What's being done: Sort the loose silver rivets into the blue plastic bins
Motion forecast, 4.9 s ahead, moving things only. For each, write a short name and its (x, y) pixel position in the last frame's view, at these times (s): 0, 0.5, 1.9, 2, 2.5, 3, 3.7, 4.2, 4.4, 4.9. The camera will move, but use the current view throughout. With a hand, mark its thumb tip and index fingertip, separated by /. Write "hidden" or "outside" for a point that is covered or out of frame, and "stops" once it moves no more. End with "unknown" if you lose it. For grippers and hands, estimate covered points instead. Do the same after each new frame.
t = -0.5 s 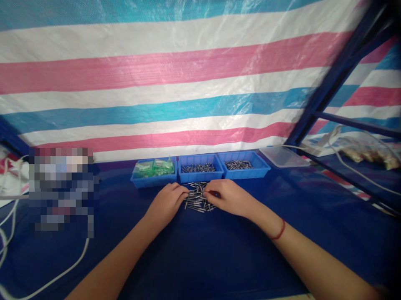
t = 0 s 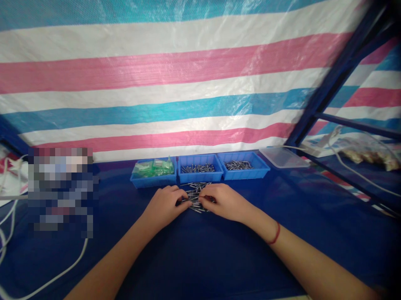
silver rivet: hidden (193, 194) (194, 189) (195, 189) (198, 187) hidden hidden hidden hidden hidden
left hand: (192, 203)/(187, 202) (190, 189)/(192, 193) (192, 190)/(194, 189) (191, 189)/(194, 187) (193, 190)/(195, 189) (172, 194)/(180, 190) (195, 193)/(195, 193) (197, 195)/(201, 193) (197, 196)/(198, 196) (192, 192)/(190, 193)
right hand: (202, 200)/(207, 207) (198, 201)/(201, 207) (195, 194)/(194, 195) (196, 192)/(195, 193) (199, 190)/(198, 189) (238, 159)/(237, 155) (199, 191)/(196, 191) (199, 190)/(196, 192) (199, 190)/(196, 190) (199, 191)/(197, 194)

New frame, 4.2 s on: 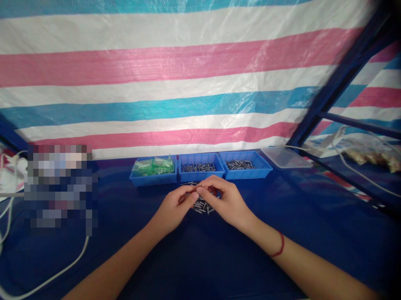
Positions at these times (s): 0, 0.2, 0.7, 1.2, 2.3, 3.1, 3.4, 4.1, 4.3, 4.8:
silver rivet: hidden hidden hidden hidden (195, 190) (197, 191) (197, 186) (224, 156) hidden hidden
left hand: (199, 195)/(202, 192) (198, 195)/(199, 196) (193, 192)/(190, 193) (188, 199)/(193, 194) (196, 193)/(197, 197) (199, 198)/(198, 198) (194, 191)/(193, 187) (194, 196)/(197, 192) (191, 202)/(195, 196) (190, 197)/(192, 200)
right hand: (200, 190)/(197, 191) (200, 189)/(197, 190) (201, 190)/(198, 194) (235, 161)/(238, 155) (197, 192)/(196, 192) (199, 191)/(198, 192) (201, 187)/(200, 187) (229, 162)/(226, 166) (242, 157)/(242, 158) (206, 187)/(203, 190)

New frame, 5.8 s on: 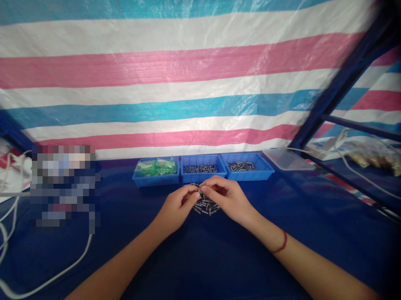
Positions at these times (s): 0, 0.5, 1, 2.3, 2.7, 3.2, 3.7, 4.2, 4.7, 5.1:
silver rivet: (199, 188) (200, 186) (205, 175) hidden hidden hidden hidden hidden hidden hidden
silver rivet: hidden hidden hidden (199, 186) (199, 189) (199, 189) (199, 189) (207, 176) hidden hidden
left hand: (199, 195)/(202, 194) (195, 191)/(196, 190) (195, 192)/(197, 186) (195, 191)/(197, 193) (199, 195)/(202, 194) (196, 192)/(198, 191) (194, 192)/(195, 191) (196, 194)/(197, 186) (195, 204)/(199, 198) (201, 206)/(199, 192)
right hand: (203, 189)/(201, 191) (204, 189)/(201, 189) (214, 179)/(209, 182) (203, 187)/(203, 190) (202, 188)/(205, 192) (203, 189)/(202, 189) (202, 192)/(201, 194) (212, 180)/(208, 183) (235, 161)/(235, 166) (216, 215)/(209, 187)

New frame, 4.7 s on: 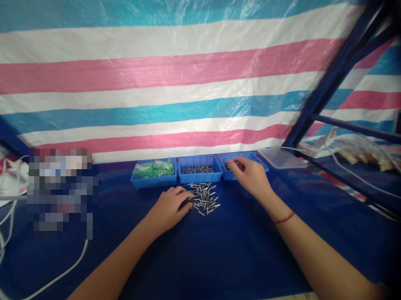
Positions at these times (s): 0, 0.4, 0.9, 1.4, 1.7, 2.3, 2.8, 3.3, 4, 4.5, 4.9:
pile of loose silver rivets: (204, 198) (203, 199) (199, 198) (201, 201) (207, 204) (200, 207) stops
left hand: (192, 204)/(196, 198) (198, 206)/(196, 192) (206, 215)/(197, 188) (202, 212)/(199, 194) (202, 209)/(203, 196) (199, 200)/(202, 192) (192, 197)/(197, 197) (195, 193)/(196, 192) (194, 194)/(194, 196) (192, 193)/(194, 194) (190, 191)/(193, 192)
right hand: (230, 162)/(230, 166) (213, 214)/(206, 187) (205, 208)/(203, 202) (202, 205)/(199, 197) (210, 183)/(200, 175) (211, 177)/(201, 172) (208, 194)/(205, 195) (200, 195)/(198, 197) (199, 199)/(198, 203) (201, 196)/(201, 198) (204, 186)/(204, 190)

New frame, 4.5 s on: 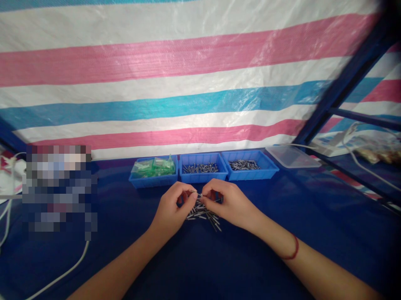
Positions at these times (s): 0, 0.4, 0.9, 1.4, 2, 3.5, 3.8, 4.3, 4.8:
silver rivet: hidden hidden hidden hidden (195, 194) (229, 159) hidden hidden hidden
left hand: (194, 195)/(196, 196) (192, 193)/(195, 194) (186, 192)/(193, 189) (187, 193)/(188, 196) (189, 192)/(189, 183) (190, 194)/(192, 187) (190, 201)/(191, 196) (190, 193)/(192, 195) (197, 196)/(199, 196)
right hand: (204, 199)/(204, 201) (207, 188)/(207, 193) (239, 159)/(239, 157) (205, 194)/(203, 196) (201, 196)/(201, 202) (234, 162)/(232, 162) (242, 157)/(241, 154) (202, 196)/(199, 195) (200, 192)/(200, 194)

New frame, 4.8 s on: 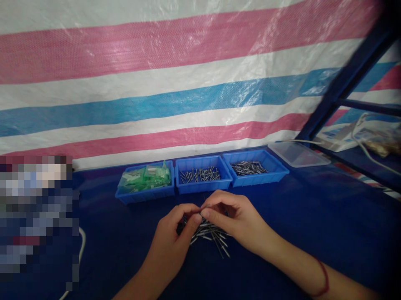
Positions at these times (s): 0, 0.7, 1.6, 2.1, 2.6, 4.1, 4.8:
silver rivet: hidden hidden hidden (206, 210) (201, 208) (238, 158) hidden
left hand: (200, 216)/(202, 215) (197, 214)/(198, 216) (202, 232)/(203, 216) (198, 223)/(199, 225) (194, 213)/(196, 218) (196, 218)/(195, 204) (217, 267)/(206, 209)
right hand: (203, 212)/(203, 214) (205, 211)/(204, 212) (241, 168)/(237, 169) (212, 210)/(209, 216) (210, 208)/(208, 212) (245, 166)/(239, 165) (243, 250)/(230, 205)

